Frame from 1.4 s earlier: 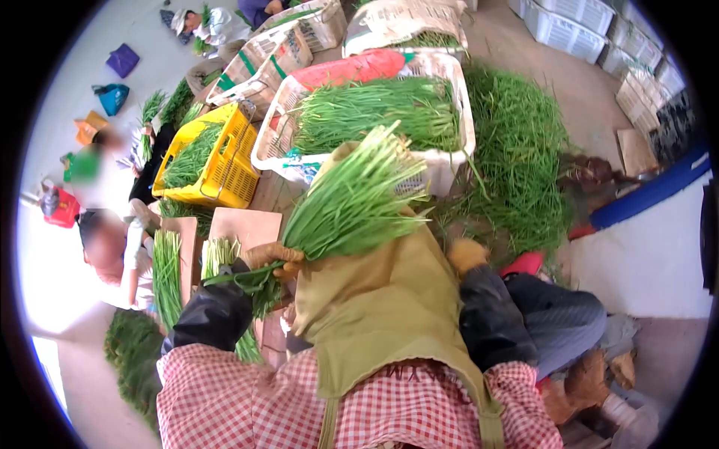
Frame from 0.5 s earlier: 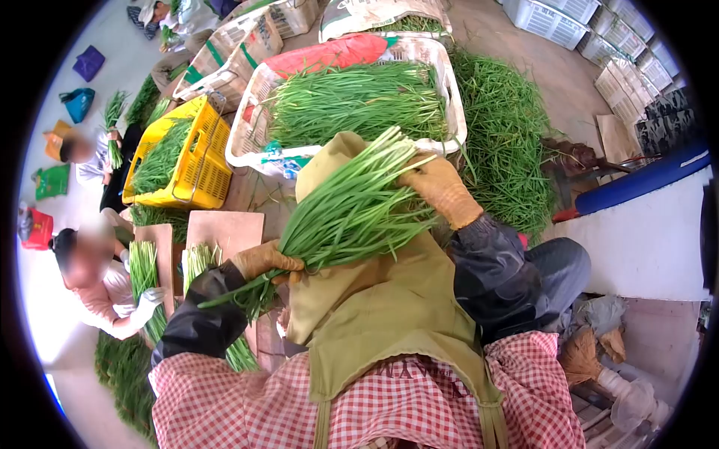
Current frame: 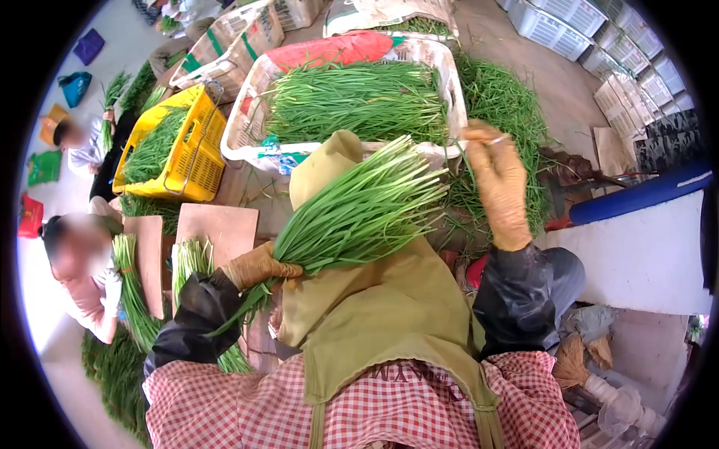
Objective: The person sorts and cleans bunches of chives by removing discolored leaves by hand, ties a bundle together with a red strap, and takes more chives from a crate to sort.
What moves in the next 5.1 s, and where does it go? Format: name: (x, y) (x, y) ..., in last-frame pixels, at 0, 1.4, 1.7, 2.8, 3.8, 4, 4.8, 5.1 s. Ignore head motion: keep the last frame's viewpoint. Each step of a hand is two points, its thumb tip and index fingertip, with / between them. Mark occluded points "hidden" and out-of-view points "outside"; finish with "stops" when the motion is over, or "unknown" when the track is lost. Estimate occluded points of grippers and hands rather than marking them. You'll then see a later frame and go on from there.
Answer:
bunch of green chives: (348, 216) (348, 218) (358, 219) (349, 222) (330, 214) (333, 212) (326, 209) (323, 208)
left hand: (303, 273)/(307, 268) (302, 277)/(305, 275) (314, 281)/(312, 271) (315, 284)/(309, 252) (285, 270)/(296, 277) (282, 269)/(293, 276) (281, 265)/(287, 270) (279, 265)/(285, 271)
right hand: (469, 145)/(466, 143) (552, 177)/(551, 171) (469, 180)/(465, 170) (404, 195)/(407, 188) (478, 177)/(476, 175) (437, 184)/(425, 174) (420, 176)/(411, 178) (465, 184)/(463, 181)

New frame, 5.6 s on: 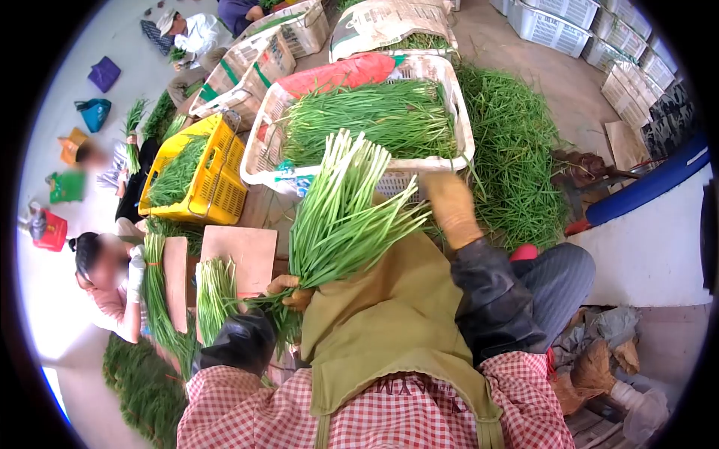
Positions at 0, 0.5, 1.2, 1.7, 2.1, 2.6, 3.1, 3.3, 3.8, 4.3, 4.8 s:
bunch of green chives: (342, 222) (342, 225) (336, 226) (329, 223) (338, 225) (394, 125) (390, 278) (383, 279) (403, 271) (388, 275) (397, 260)
left hand: (296, 282)/(301, 292) (297, 276)/(297, 293) (292, 277)/(302, 291) (287, 280)/(292, 294) (297, 278)/(306, 286) (348, 162)/(340, 161) (325, 350)/(336, 297) (309, 316)/(326, 266) (390, 263)/(414, 256) (393, 263)/(403, 238) (384, 263)/(401, 247)
right hand: (435, 188)/(435, 182) (369, 168)/(363, 155) (362, 168)/(355, 160) (494, 184)/(501, 177) (451, 214)/(446, 216) (430, 225)/(427, 227) (434, 179)/(385, 167) (442, 170)/(390, 161) (479, 176)/(455, 185) (393, 229)/(402, 223) (448, 185)/(443, 187)

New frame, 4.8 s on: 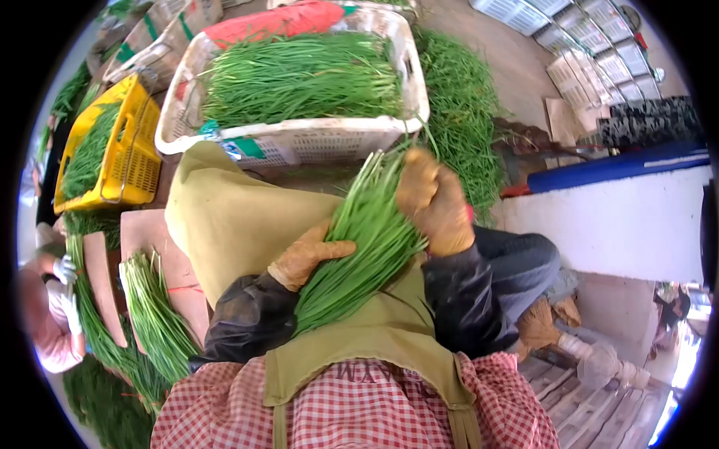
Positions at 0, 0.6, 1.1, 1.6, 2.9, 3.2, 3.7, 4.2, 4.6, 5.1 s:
bunch of green chives: (365, 241) (359, 242) (349, 237) (353, 246) (350, 240) (353, 252) (357, 242) (362, 245) stops
left hand: (354, 248)/(365, 223) (329, 209)/(342, 208) (328, 207)/(334, 189) (333, 212)/(337, 197) (325, 210)/(335, 202) (356, 231)/(358, 213) (325, 213)/(342, 216) (334, 216)/(350, 223) (331, 217)/(347, 223) (345, 227)/(363, 224)
right hand: (428, 158)/(424, 161) (403, 177)/(397, 172) (355, 164)/(355, 154) (352, 150)/(353, 154) (398, 124)/(414, 127) (356, 183)/(378, 183) (468, 161)/(450, 162) (448, 200)/(439, 189) (420, 153)/(420, 142) (387, 153)/(391, 146)

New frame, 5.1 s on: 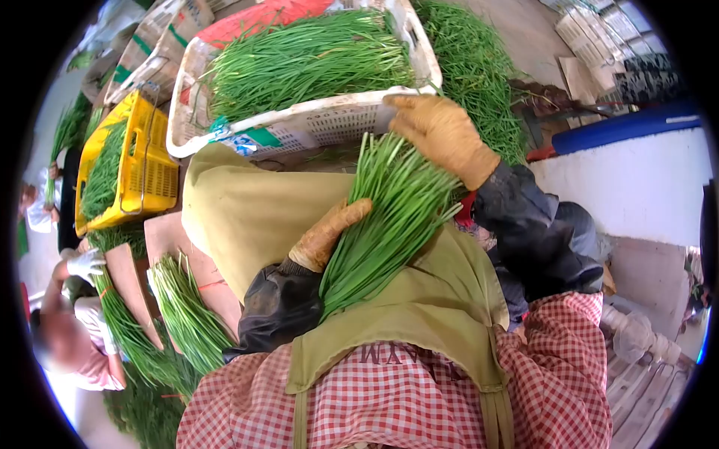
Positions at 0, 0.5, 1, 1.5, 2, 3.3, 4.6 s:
bunch of green chives: (388, 220) (368, 202) (357, 207) (353, 210) (357, 205) (385, 208) (390, 216)
left hand: (365, 202)/(385, 198) (335, 200)/(353, 198) (331, 200)/(349, 190) (329, 197)/(352, 185) (323, 191)/(349, 186) (347, 224)/(369, 210) (372, 198)/(408, 199)
right hand: (401, 121)/(405, 115) (492, 202)/(487, 199) (423, 186)/(427, 173) (393, 157)/(397, 137) (469, 102)/(471, 107) (433, 178)/(416, 175) (533, 198)/(478, 176)

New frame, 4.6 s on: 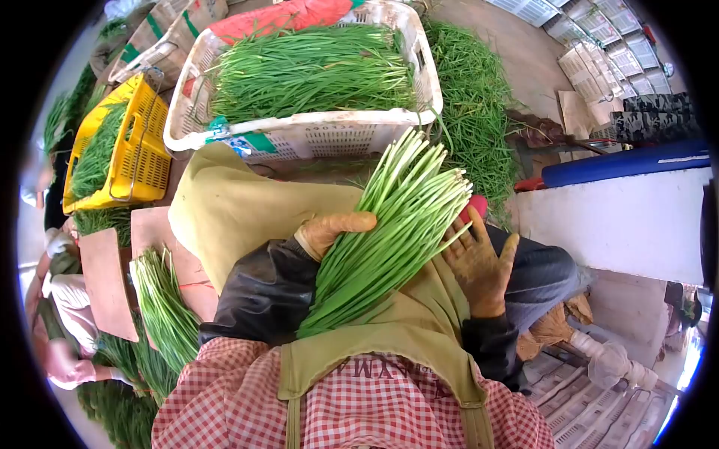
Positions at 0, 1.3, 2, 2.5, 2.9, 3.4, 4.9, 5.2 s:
bunch of green chives: (382, 238) (401, 268) (398, 271) (391, 278) (514, 159) (306, 89) (358, 139) (386, 143)
left hand: (367, 220)/(400, 223) (409, 220)/(420, 213) (409, 209)/(413, 216) (419, 225)/(417, 233) (326, 128)/(336, 133) (321, 137)/(346, 122) (350, 220)/(359, 228) (364, 231)/(373, 234)
right hand: (519, 231)/(469, 206) (458, 192)/(451, 192) (452, 191)/(440, 192) (455, 191)/(449, 194) (637, 85)/(622, 83) (323, 191)/(323, 176) (492, 118)/(487, 121) (475, 157)/(467, 159)

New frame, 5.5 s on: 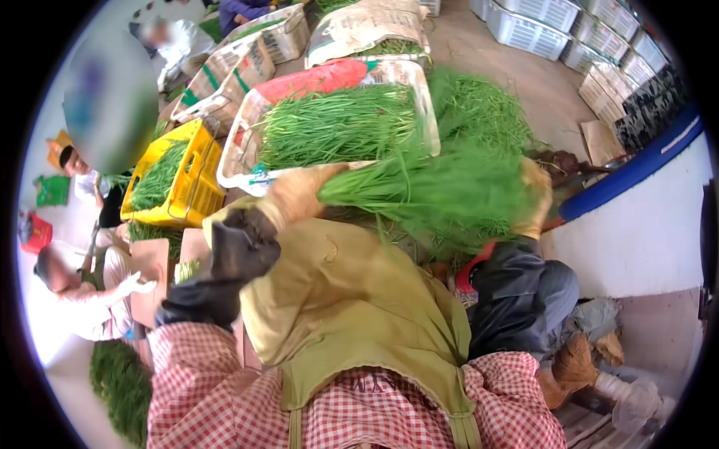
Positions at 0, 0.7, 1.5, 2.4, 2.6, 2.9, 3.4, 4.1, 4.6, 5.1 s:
bunch of green chives: (433, 191) (396, 262) (215, 209) (303, 333) (280, 336) (250, 341) (200, 354) (191, 323) (197, 323) (198, 327)
pile of cleaned chives: (188, 273) (188, 273) (188, 273) (188, 273) (188, 273) (188, 273) (188, 273) (188, 273) (162, 316) (165, 328)
left hand: (333, 199)/(349, 167) (353, 176)/(406, 164) (201, 94)/(242, 103) (313, 272)/(342, 276) (281, 293)/(323, 300) (232, 346)/(273, 328) (211, 389)/(216, 375) (168, 328)/(151, 323) (195, 297)/(173, 292) (197, 297)/(174, 295)
right hand: (538, 173)/(525, 165) (403, 216)/(353, 221) (420, 146)/(376, 162) (289, 250)/(272, 242) (268, 263)/(256, 262) (211, 230)/(209, 235) (178, 290)/(177, 292) (176, 275)/(177, 274) (193, 250)/(195, 252) (226, 304)/(226, 303)

